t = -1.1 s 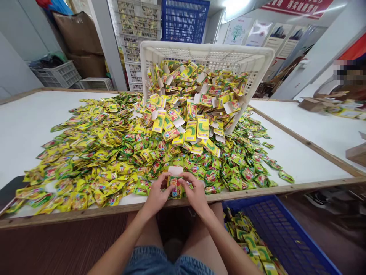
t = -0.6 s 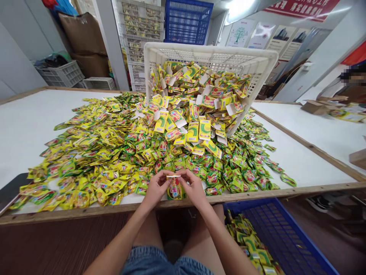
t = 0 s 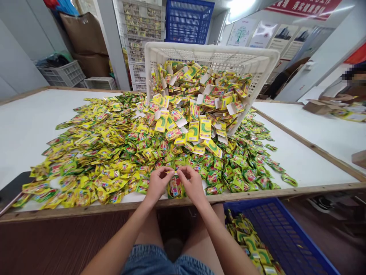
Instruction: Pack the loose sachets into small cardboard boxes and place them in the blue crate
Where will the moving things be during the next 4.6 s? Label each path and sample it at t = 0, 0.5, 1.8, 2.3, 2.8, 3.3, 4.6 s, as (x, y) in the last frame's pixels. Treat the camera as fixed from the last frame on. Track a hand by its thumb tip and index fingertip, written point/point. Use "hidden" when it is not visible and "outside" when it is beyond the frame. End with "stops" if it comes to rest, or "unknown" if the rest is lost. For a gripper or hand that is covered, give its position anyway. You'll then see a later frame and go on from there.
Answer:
small yellow cardboard box: hidden hidden (155, 178) (162, 179) (169, 184) (161, 187) (168, 187)
bunch of yellow-green sachets: hidden hidden (185, 174) (190, 184) (186, 187) (181, 188) (179, 178)
left hand: (175, 172)/(175, 172) (178, 182)/(175, 170) (160, 185)/(161, 181) (169, 185)/(172, 182) (173, 185)/(177, 184) (165, 185)/(172, 183) (179, 196)/(175, 193)
right hand: (179, 171)/(178, 172) (184, 185)/(183, 176) (186, 171)/(186, 170) (189, 181)/(188, 181) (183, 184)/(181, 181) (179, 190)/(178, 181) (180, 180)/(178, 177)

